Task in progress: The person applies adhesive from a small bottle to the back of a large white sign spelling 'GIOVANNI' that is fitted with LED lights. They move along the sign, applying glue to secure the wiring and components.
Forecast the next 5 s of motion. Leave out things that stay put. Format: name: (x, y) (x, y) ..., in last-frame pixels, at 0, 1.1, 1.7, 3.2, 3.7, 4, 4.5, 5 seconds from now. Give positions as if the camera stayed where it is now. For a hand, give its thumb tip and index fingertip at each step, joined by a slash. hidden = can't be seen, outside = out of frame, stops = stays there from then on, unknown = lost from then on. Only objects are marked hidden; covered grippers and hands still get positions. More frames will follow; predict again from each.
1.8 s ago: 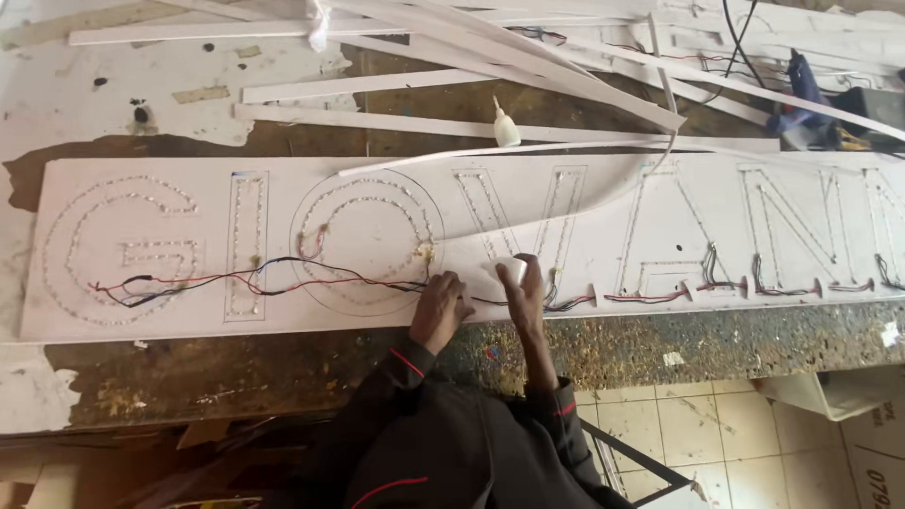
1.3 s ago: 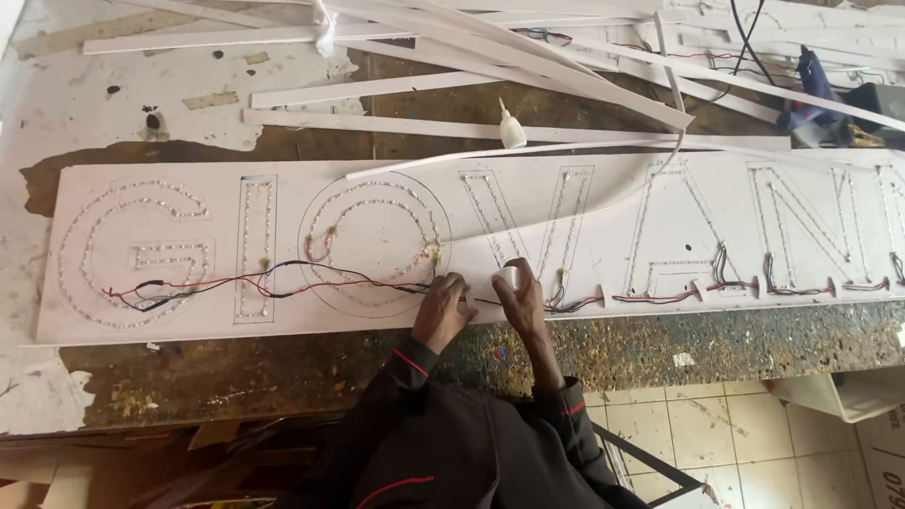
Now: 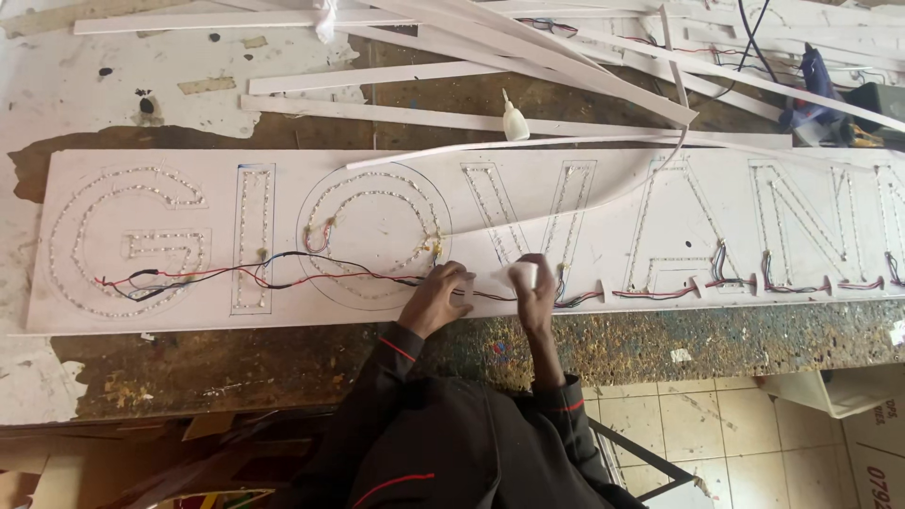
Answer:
small white glue bottle: (522, 274) (509, 259) (495, 265) stops
right hand: (508, 270)/(514, 262) (501, 269)/(518, 255) (486, 274)/(504, 250) (485, 306)/(479, 298) (488, 307)/(480, 304) (484, 301)/(479, 301) (484, 305)/(477, 301) (484, 307)/(481, 292)

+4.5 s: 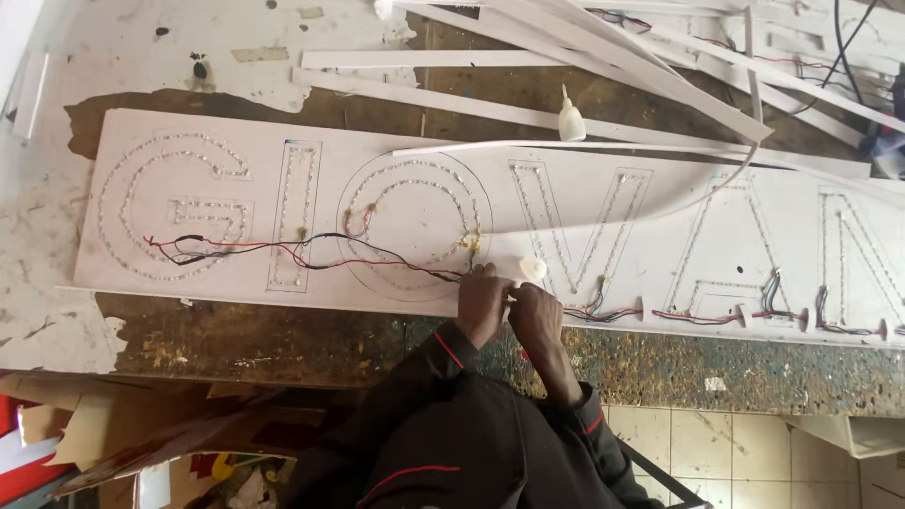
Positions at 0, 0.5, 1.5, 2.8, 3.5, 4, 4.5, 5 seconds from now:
small white glue bottle: (532, 267) (532, 267) (565, 297) (564, 272) (529, 253) stops
right hand: (515, 308)/(508, 302) (516, 311)/(515, 294) (560, 298)/(568, 290) (561, 278)/(572, 272) (522, 263)/(538, 250) (536, 296)/(535, 280) (513, 306)/(513, 293) (511, 311)/(512, 289)

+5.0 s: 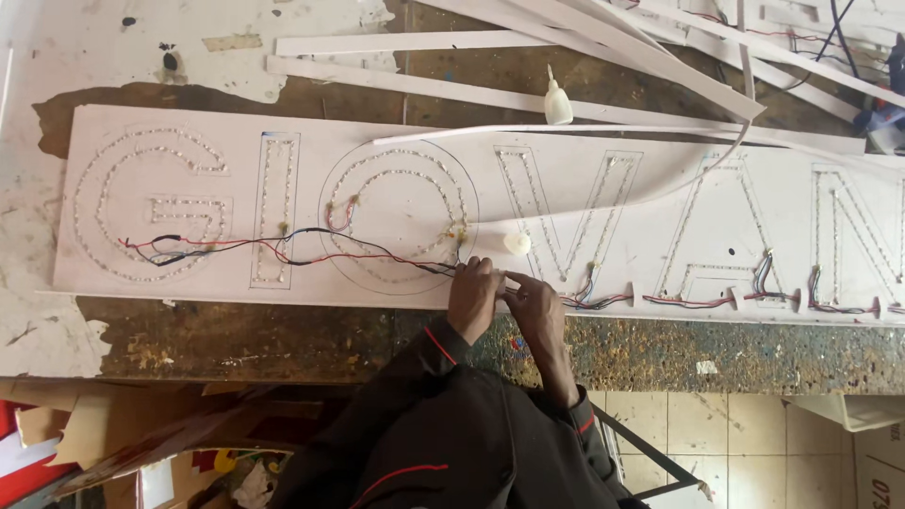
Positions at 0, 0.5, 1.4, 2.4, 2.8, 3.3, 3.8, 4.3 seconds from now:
large white LED letter sign: (503, 222) (503, 222) (503, 222) (503, 222) (503, 222) (503, 222) (548, 219) (594, 222)
left hand: (497, 288)/(497, 286) (498, 289)/(496, 288) (496, 291)/(499, 286) (418, 296)/(412, 296) (436, 291)/(429, 286) (432, 292)/(429, 291) (479, 283)/(477, 285) (526, 290)/(527, 290)
right hand: (503, 299)/(503, 276) (505, 297)/(505, 281) (505, 299)/(507, 283) (441, 289)/(438, 285) (446, 287)/(442, 284) (442, 319)/(444, 309) (497, 313)/(496, 310) (549, 319)/(545, 314)

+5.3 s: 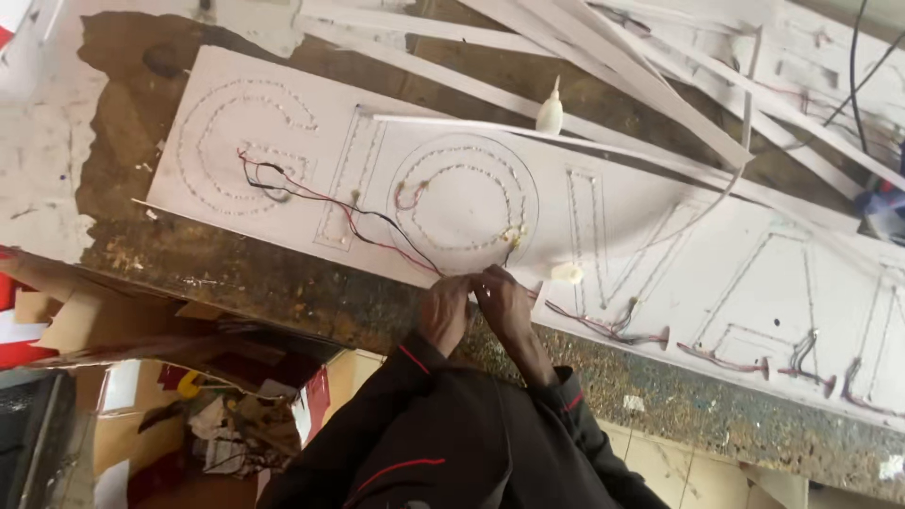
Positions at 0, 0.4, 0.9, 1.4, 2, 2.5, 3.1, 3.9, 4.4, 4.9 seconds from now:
left hand: (462, 293)/(469, 293) (453, 280)/(457, 279) (412, 268)/(409, 268) (421, 265)/(421, 261) (418, 267)/(411, 267) (396, 251)/(398, 252) (392, 246)/(399, 252) (403, 259)/(400, 259) stops
right hand: (469, 283)/(469, 289) (459, 279)/(462, 281) (451, 280)/(451, 290) (446, 277)/(450, 285) (438, 274)/(445, 276) (438, 275)/(445, 276) (438, 276)/(443, 274) (435, 275)/(442, 285) stops

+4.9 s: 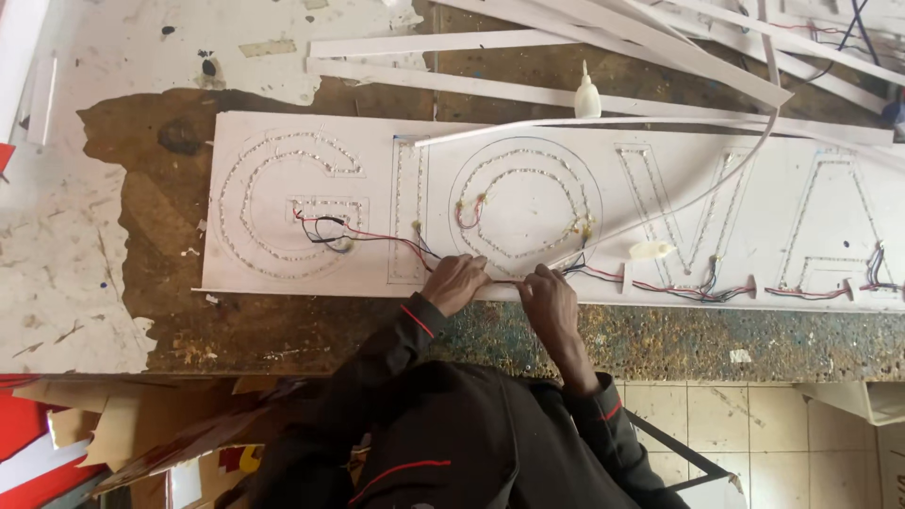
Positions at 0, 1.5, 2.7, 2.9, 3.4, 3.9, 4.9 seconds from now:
left hand: (480, 280)/(476, 284) (519, 286)/(510, 287) (517, 277)/(515, 271) (521, 268)/(522, 256) (520, 267)/(517, 266) (532, 259)/(521, 266) (466, 268)/(477, 267)
right hand: (515, 286)/(523, 292) (532, 292)/(533, 291) (540, 272)/(542, 268) (530, 267)/(532, 262) (529, 266)/(530, 261) (534, 254)/(533, 252) (608, 271)/(622, 274)

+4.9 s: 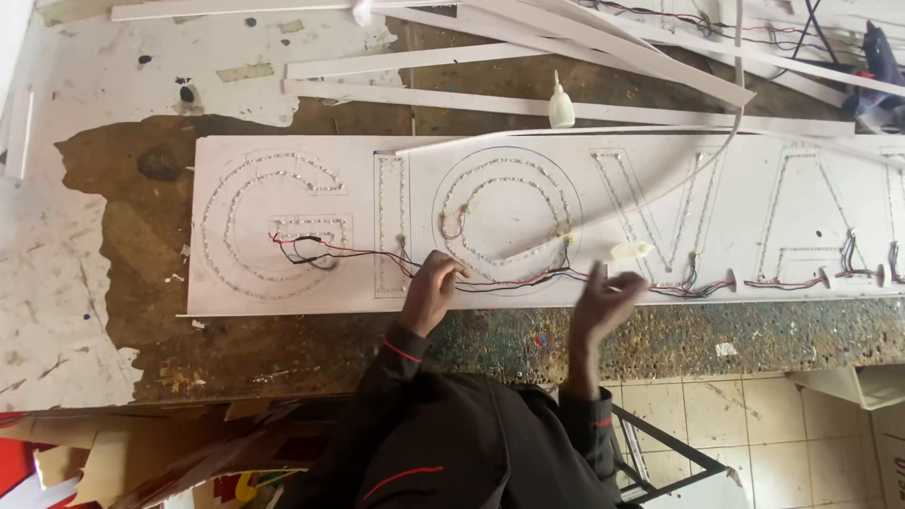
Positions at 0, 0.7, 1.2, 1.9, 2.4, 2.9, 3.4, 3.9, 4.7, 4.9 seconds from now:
small white glue bottle: (629, 252) (508, 260) (502, 271) (503, 276) (500, 283) (500, 283) (508, 284) (515, 251) (500, 226) (500, 226)
left hand: (453, 277)/(464, 276) (463, 289)/(464, 285) (461, 291)/(457, 291) (459, 297)/(455, 294) (460, 291)/(456, 293) (458, 291)/(458, 290) (459, 292)/(457, 291) (458, 286)/(459, 285) (457, 273)/(445, 256) (468, 274)/(456, 256)
right hand: (593, 272)/(606, 274) (507, 262)/(509, 254) (486, 274)/(495, 271) (493, 275)/(501, 276) (489, 287)/(497, 286) (488, 288)/(497, 285) (494, 290)/(500, 284) (510, 264)/(517, 248) (476, 285)/(480, 257) (465, 302)/(463, 266)

